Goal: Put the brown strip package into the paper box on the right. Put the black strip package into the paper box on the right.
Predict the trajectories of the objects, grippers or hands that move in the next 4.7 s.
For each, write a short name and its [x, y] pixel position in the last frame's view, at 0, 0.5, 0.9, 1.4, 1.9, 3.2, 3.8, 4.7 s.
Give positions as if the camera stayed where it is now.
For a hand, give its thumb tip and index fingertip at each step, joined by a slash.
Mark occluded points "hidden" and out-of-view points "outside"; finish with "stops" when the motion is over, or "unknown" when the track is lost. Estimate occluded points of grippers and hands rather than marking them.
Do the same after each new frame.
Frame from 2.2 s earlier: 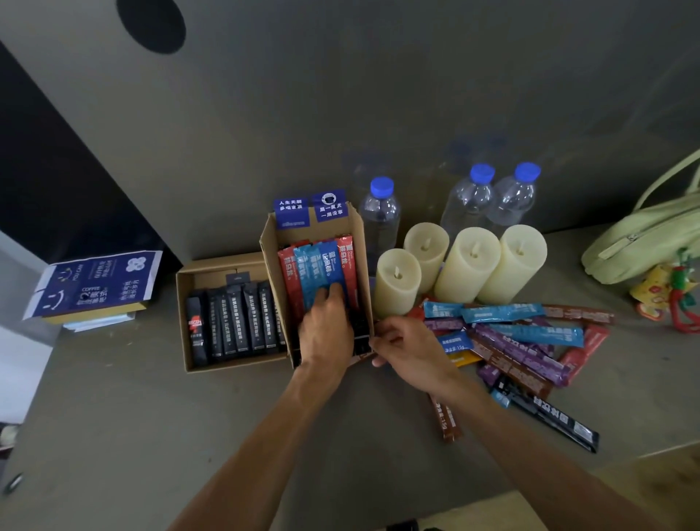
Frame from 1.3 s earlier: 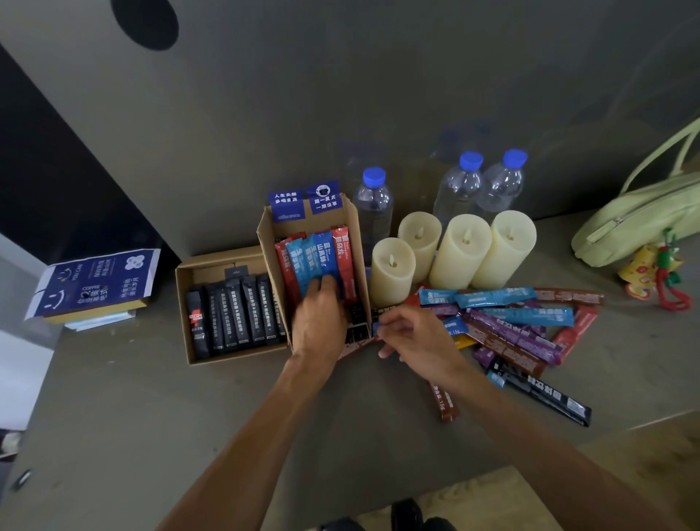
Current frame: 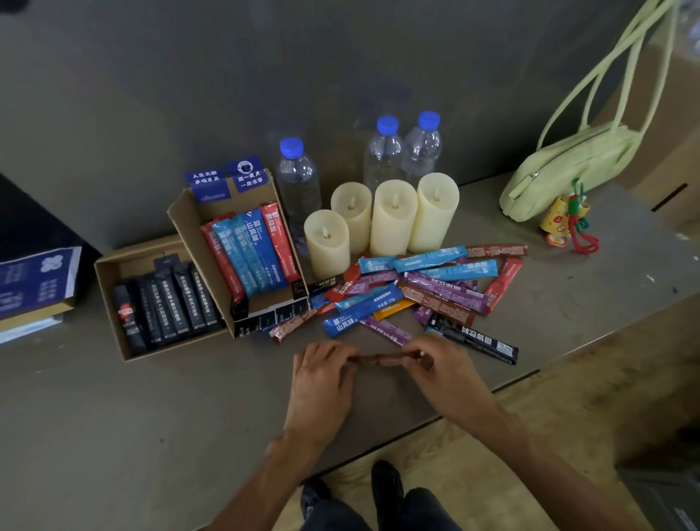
brown strip package: [385, 359] [356, 330] [311, 322] [266, 272] [277, 242] stops
black strip package: [472, 338] [472, 338] [472, 338] [472, 338] [472, 338] [472, 338] [479, 340] [502, 312]
left hand: [351, 369]/[359, 357] [314, 333]/[318, 319] [280, 326]/[273, 286] [274, 284]/[263, 274] [277, 259]/[271, 246] [294, 272]/[295, 269] [455, 355]/[474, 332] [485, 320]/[491, 317]
right hand: [404, 360]/[400, 358] [390, 343]/[385, 333] [347, 347]/[346, 331] [314, 312]/[314, 303] [309, 302]/[312, 301] [329, 302]/[324, 307] [497, 361]/[494, 342] [530, 301]/[523, 292]

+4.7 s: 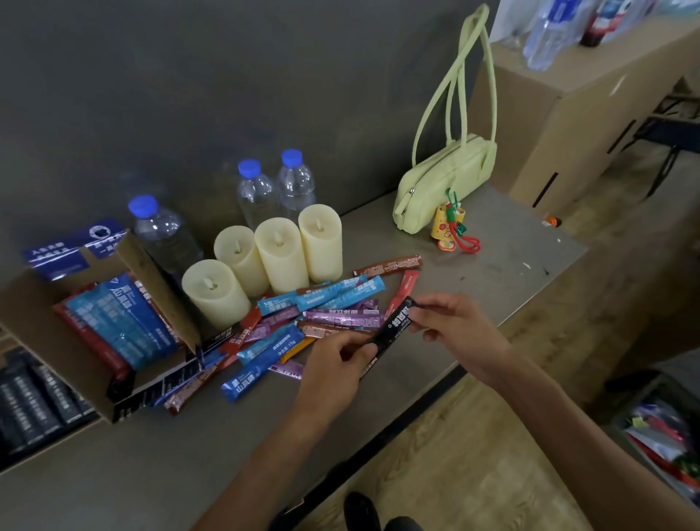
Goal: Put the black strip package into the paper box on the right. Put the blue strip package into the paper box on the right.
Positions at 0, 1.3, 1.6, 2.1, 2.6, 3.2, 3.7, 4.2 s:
black strip package: [388, 332] [89, 344] stops
blue strip package: [262, 362] [262, 362] [262, 362] [262, 362] [262, 362] [255, 363] [222, 384] [144, 381]
left hand: [374, 343]/[379, 338] [79, 400]/[77, 388] [81, 400]/[77, 389] [78, 401]/[76, 388] [152, 433]/[155, 425] [238, 394]/[230, 376] [196, 385]/[202, 374] [161, 396]/[152, 408]
right hand: [412, 315]/[405, 307] [101, 351]/[108, 346] [101, 351]/[110, 348] [117, 363]/[115, 358] [202, 404]/[206, 406] [283, 387]/[284, 386] [262, 381]/[257, 372] [191, 406]/[181, 402]

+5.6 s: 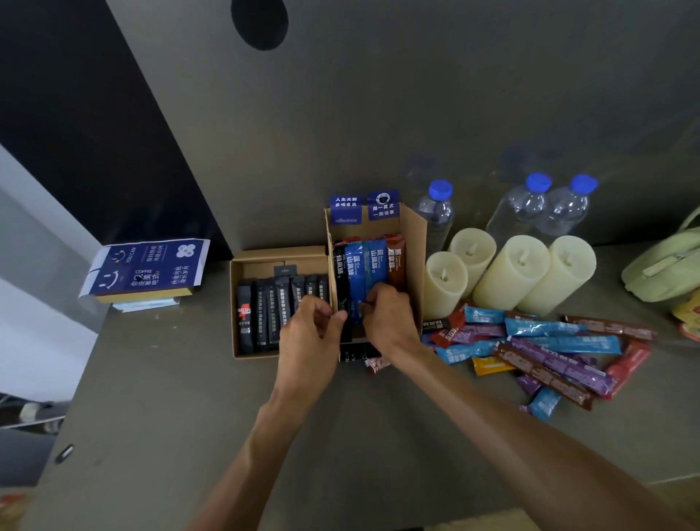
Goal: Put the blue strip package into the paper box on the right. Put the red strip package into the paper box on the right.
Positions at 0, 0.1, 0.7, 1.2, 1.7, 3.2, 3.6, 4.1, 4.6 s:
red strip package: [450, 328] [450, 328] [450, 328] [450, 328] [456, 333] [389, 284] [381, 278] [377, 269] [379, 267]
left hand: [342, 311]/[334, 314] [342, 311]/[334, 314] [341, 312]/[334, 317] [409, 370]/[426, 368] [448, 375]/[465, 338] [383, 298]/[386, 296] [378, 298]/[368, 281] [379, 315]/[375, 280] [375, 316]/[374, 278]
right hand: [365, 301]/[368, 297] [365, 301]/[369, 296] [360, 286]/[362, 295] [449, 371]/[448, 384] [500, 373]/[495, 372] [426, 341]/[425, 332] [419, 336]/[418, 333] stops

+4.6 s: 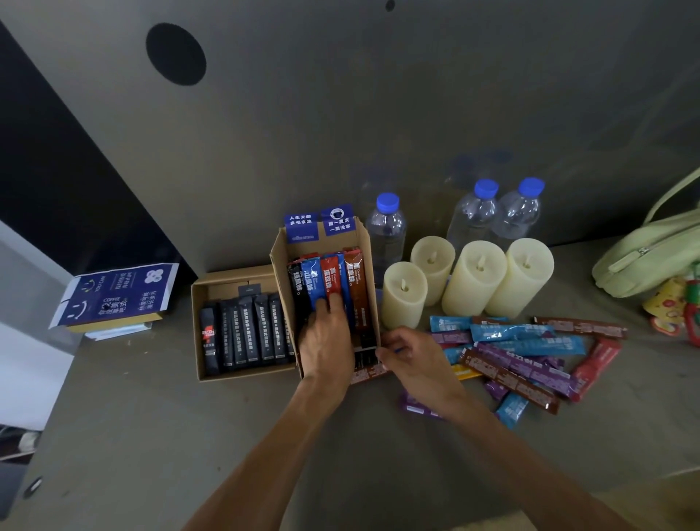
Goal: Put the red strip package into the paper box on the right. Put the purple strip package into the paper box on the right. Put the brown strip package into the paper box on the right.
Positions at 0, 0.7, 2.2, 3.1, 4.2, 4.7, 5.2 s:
purple strip package: [422, 407] [455, 420] [389, 383] [344, 296] [342, 290] stops
brown strip package: [511, 380] [511, 380] [511, 380] [511, 380] [511, 380] [521, 392] [490, 364]
left hand: [338, 330]/[334, 293] [405, 405]/[414, 397] [388, 383]/[395, 379] [337, 310]/[332, 300] [372, 366]/[378, 342] [498, 391]/[507, 367] [490, 374]/[501, 368]
right hand: [377, 349]/[375, 344] [469, 395]/[464, 393] [418, 417]/[422, 415] [376, 340]/[377, 341] [434, 377]/[436, 374] [556, 392]/[548, 391] [517, 373]/[511, 379]

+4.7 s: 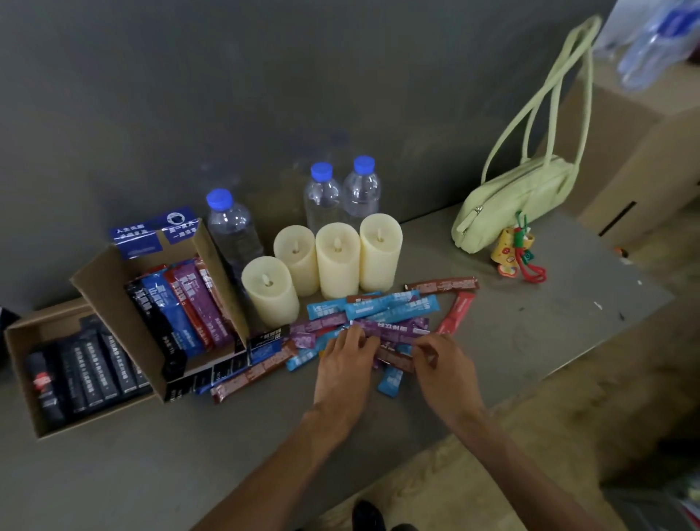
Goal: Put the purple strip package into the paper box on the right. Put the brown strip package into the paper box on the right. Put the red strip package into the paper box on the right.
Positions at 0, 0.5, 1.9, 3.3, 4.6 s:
brown strip package: [394, 357] [346, 340] [218, 292] stops
red strip package: [456, 313] [456, 313] [456, 313] [456, 313] [455, 335]
left hand: [372, 362]/[378, 337] [344, 350]/[351, 342] [213, 314]/[210, 302] [248, 335]/[232, 302] [433, 356]/[429, 345]
right hand: [418, 350]/[411, 350] [369, 342]/[365, 350] [238, 358]/[241, 348] [282, 353]/[285, 344] [474, 353]/[482, 342]

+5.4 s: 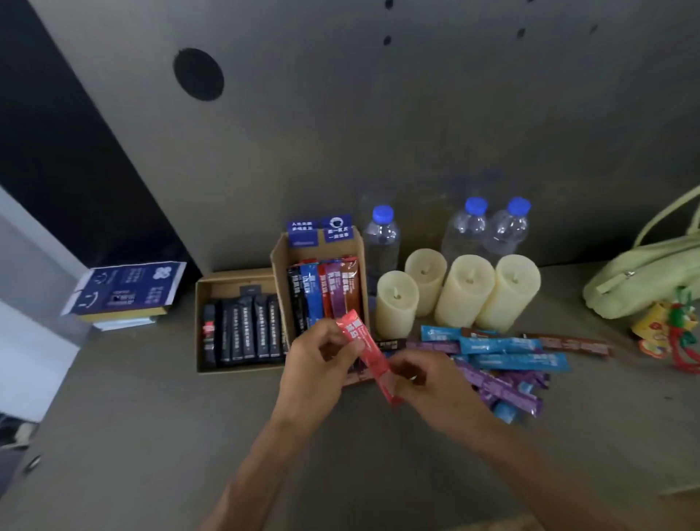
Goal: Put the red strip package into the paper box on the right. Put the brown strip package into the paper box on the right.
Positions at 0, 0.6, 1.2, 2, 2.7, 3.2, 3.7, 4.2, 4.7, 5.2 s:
red strip package: [369, 356] [306, 310] [296, 302] [298, 307] stops
brown strip package: [359, 377] [359, 377] [359, 377] [364, 385] [368, 392] [368, 425] [374, 401] [312, 340] [312, 307] [311, 307]
left hand: [358, 344]/[357, 343] [281, 320]/[280, 319] [282, 322]/[280, 321] [276, 363]/[279, 357] [343, 436]/[353, 395] [339, 432]/[348, 427] [353, 426]/[361, 433] [297, 379]/[312, 379] [285, 345]/[281, 344] [285, 345]/[282, 346]
right hand: [381, 377]/[381, 377] [316, 321]/[312, 319] [300, 318]/[304, 315] [326, 348]/[317, 345] [401, 394]/[396, 366] [393, 415]/[390, 409] [395, 346]/[394, 361] [313, 365]/[317, 368] [319, 325]/[323, 316] [315, 323]/[319, 317]

